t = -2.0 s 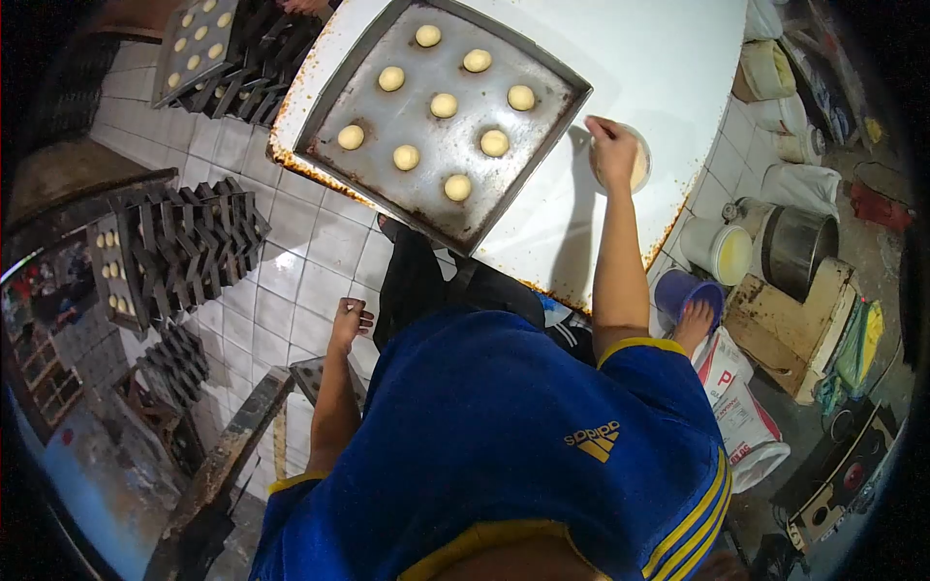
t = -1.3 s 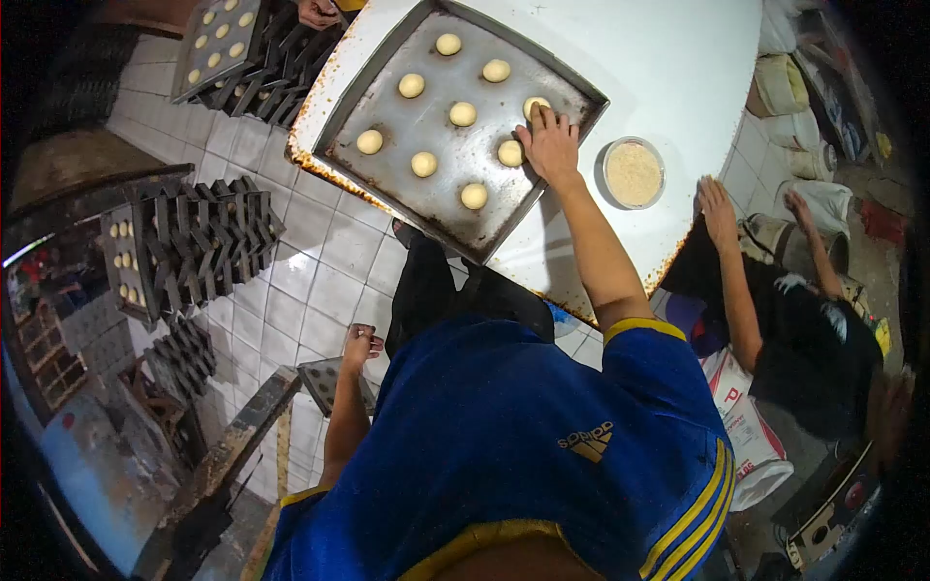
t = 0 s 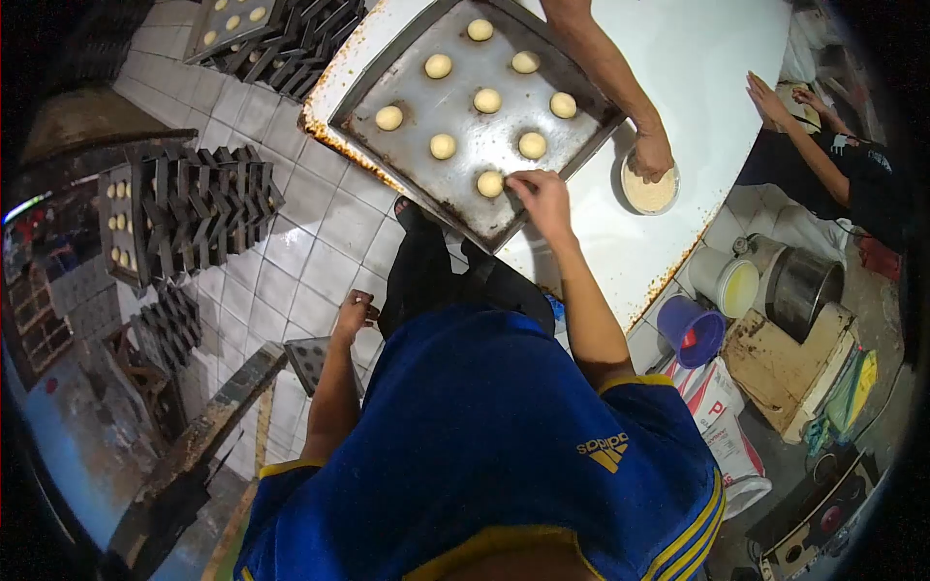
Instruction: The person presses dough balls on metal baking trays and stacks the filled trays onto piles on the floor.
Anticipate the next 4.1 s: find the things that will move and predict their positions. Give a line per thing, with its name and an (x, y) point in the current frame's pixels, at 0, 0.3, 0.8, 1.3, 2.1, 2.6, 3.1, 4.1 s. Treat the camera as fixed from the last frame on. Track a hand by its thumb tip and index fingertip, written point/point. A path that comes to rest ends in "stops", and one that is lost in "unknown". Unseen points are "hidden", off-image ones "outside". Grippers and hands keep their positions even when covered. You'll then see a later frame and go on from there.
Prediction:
left hand: (370, 296)/(370, 299) (362, 293)/(362, 296) (367, 285)/(369, 288) (361, 280)/(362, 282) (348, 314)/(349, 317) (361, 317)/(361, 320) (361, 292)/(362, 295) (359, 332)/(361, 336)
right hand: (513, 182)/(517, 177) (490, 185)/(493, 181) (628, 162)/(635, 154) (646, 170)/(650, 170) (489, 93)/(491, 90) (502, 114)/(511, 91) (643, 176)/(648, 173) (439, 151)/(438, 145)

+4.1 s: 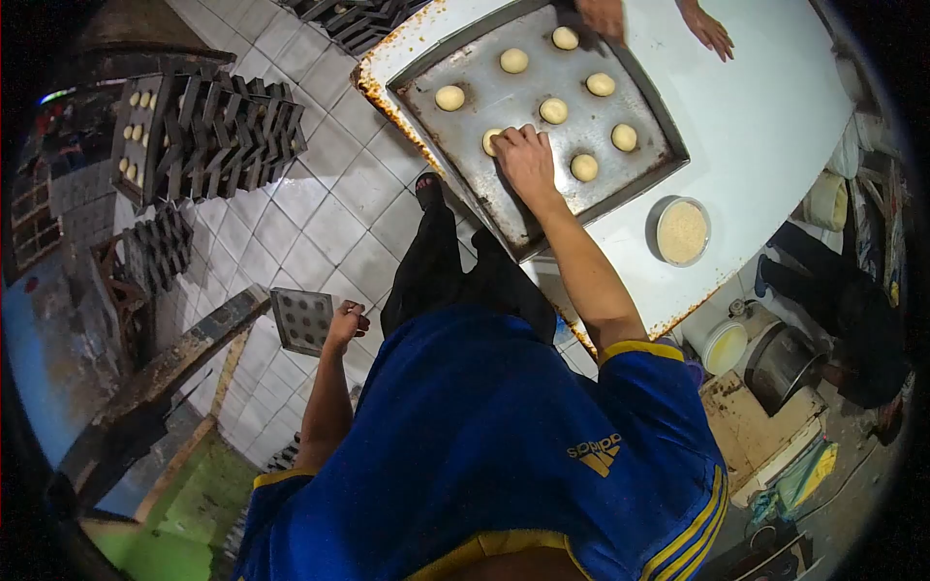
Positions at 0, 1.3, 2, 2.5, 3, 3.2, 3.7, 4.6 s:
stained dark metal baking tray with dough balls: (137, 134) (137, 134) (137, 134) (137, 134) (128, 141) (132, 137) (127, 157) (471, 96)
left hand: (362, 306)/(362, 309) (372, 281)/(371, 285) (355, 321)/(357, 324) (253, 254)/(257, 262) (129, 203)/(142, 197) (137, 192)/(146, 188) (143, 229)/(147, 224) (386, 221)/(395, 211)
right hand: (498, 149)/(498, 142) (634, 172)/(636, 169) (434, 108)/(438, 94) (489, 89)/(501, 69) (372, 221)/(403, 219) (367, 228)/(393, 226) (403, 227)/(411, 226) (687, 264)/(697, 262)

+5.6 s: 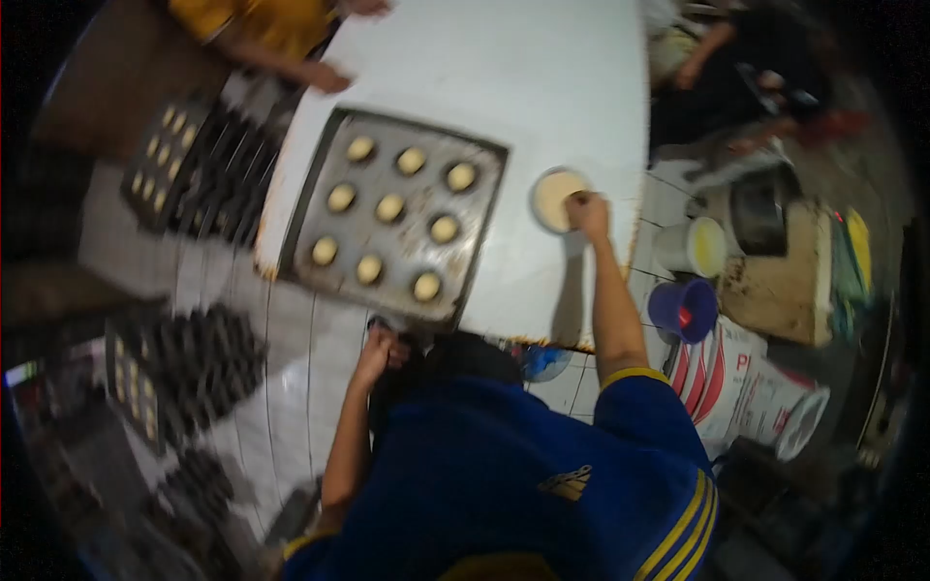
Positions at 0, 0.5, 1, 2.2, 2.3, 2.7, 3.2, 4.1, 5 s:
left hand: (391, 330)/(396, 339) (346, 424)/(345, 428) (352, 423)/(354, 424) (358, 429)/(358, 431) (354, 428)/(355, 430) (358, 440)/(360, 441) (352, 430)/(353, 431) (353, 429)/(356, 430) (353, 422)/(355, 424)
right hand: (571, 199)/(573, 202) (461, 224)/(464, 220) (433, 248)/(437, 236) (481, 187)/(488, 184) (462, 178)/(467, 173) (449, 194)/(456, 179) (557, 192)/(565, 189) (418, 287)/(417, 281) (546, 210)/(550, 206)

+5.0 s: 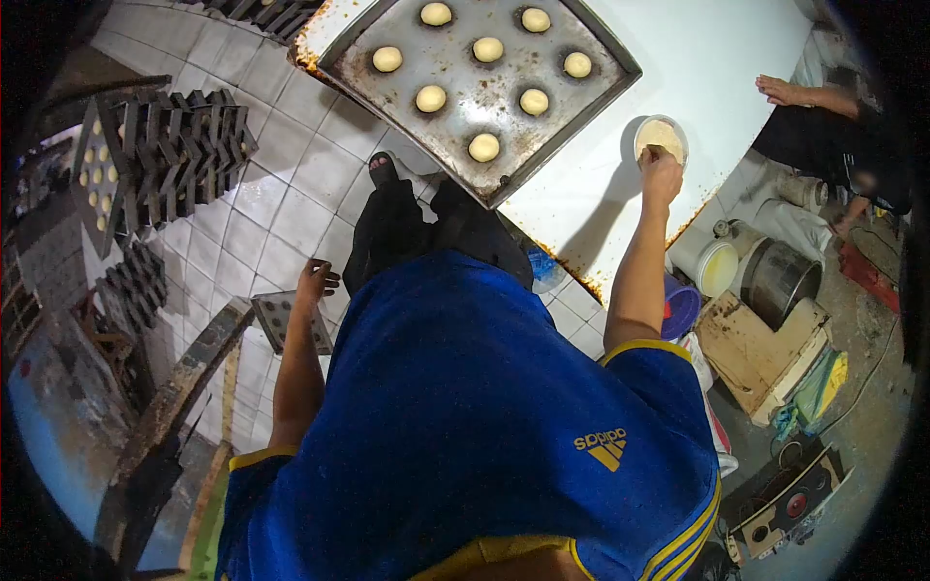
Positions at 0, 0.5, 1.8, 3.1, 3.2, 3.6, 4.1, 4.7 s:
left hand: (328, 262)/(329, 264) (326, 277)/(327, 279) (330, 272)/(331, 275) (339, 281)/(341, 283) (335, 276)/(337, 279) (335, 273)/(337, 277) (326, 280)/(329, 282) (287, 296)/(294, 304)
right hand: (647, 151)/(651, 150) (599, 103)/(603, 100) (642, 138)/(647, 137) (427, 124)/(430, 98) (462, 101)/(465, 78) (647, 137)/(653, 139) (644, 124)/(645, 124) (370, 53)/(374, 50)

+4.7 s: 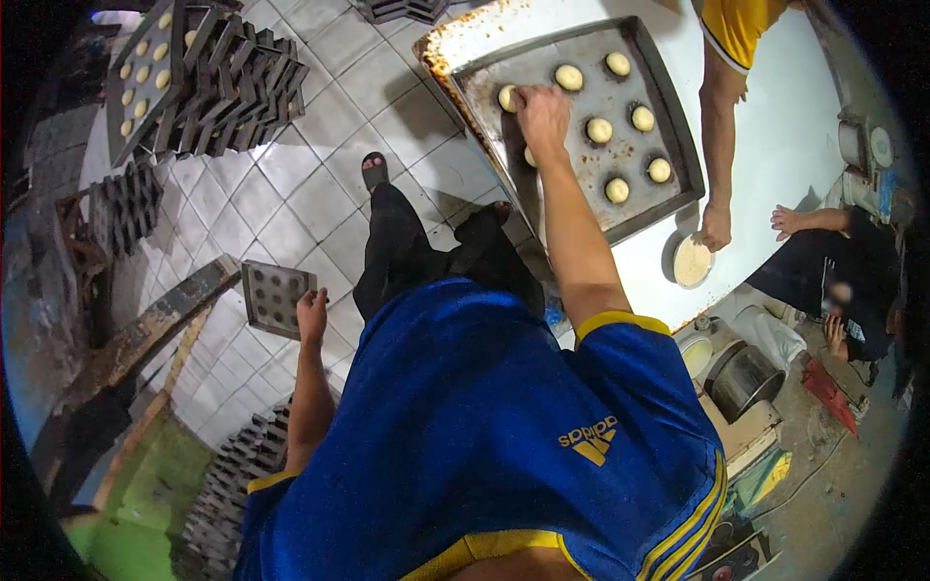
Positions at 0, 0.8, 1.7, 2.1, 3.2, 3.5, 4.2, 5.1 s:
shiny silver metal baking tray with dough balls: (144, 74) (112, 85) (147, 154) (293, 158) (599, 142) stops
left hand: (323, 288)/(325, 296) (129, 132)/(135, 130) (159, 252)/(168, 237) (229, 263)/(237, 256) (546, 217)/(540, 219) (533, 226)/(523, 226) (443, 241)/(436, 241) (428, 252)/(422, 252)
right hand: (518, 94)/(520, 92) (459, 112)/(500, 98) (597, 266)/(610, 266) (676, 281)/(683, 281) (698, 258)/(699, 258) (689, 246)/(688, 241) (608, 248)/(615, 231) (693, 247)/(694, 247)

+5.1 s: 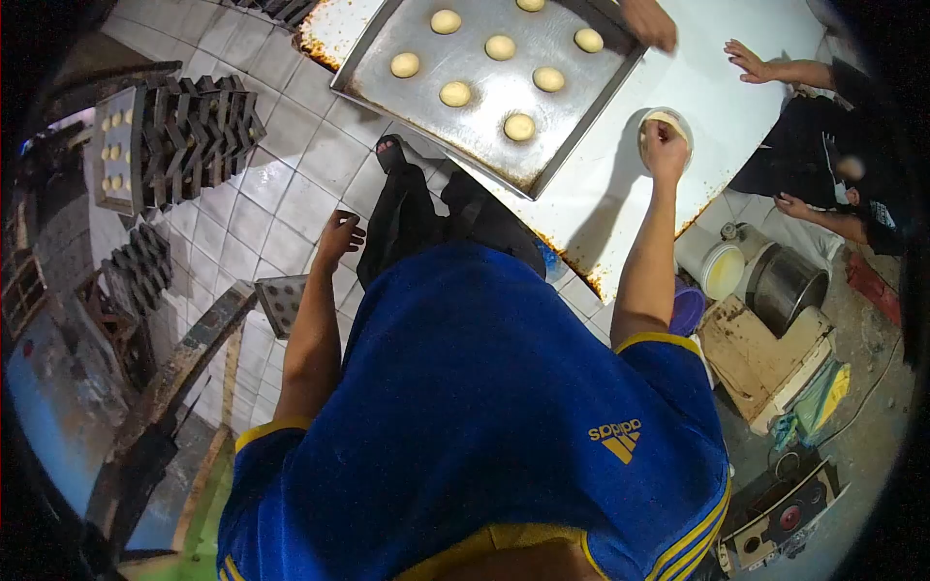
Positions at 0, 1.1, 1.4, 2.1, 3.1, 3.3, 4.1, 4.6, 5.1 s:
left hand: (357, 216)/(356, 218) (350, 220)/(351, 221) (342, 216)/(343, 216) (333, 242)/(334, 243) (342, 231)/(343, 232) (339, 232)/(340, 233) (340, 246)/(340, 246) (345, 251)/(345, 252) (351, 234)/(352, 235)
right hand: (649, 123)/(652, 125) (661, 143)/(667, 142) (657, 137)/(662, 138) (502, 42)/(506, 39) (659, 134)/(665, 135) (655, 133)/(661, 133) (466, 94)/(469, 87) (447, 118)/(453, 94) (653, 137)/(661, 137)

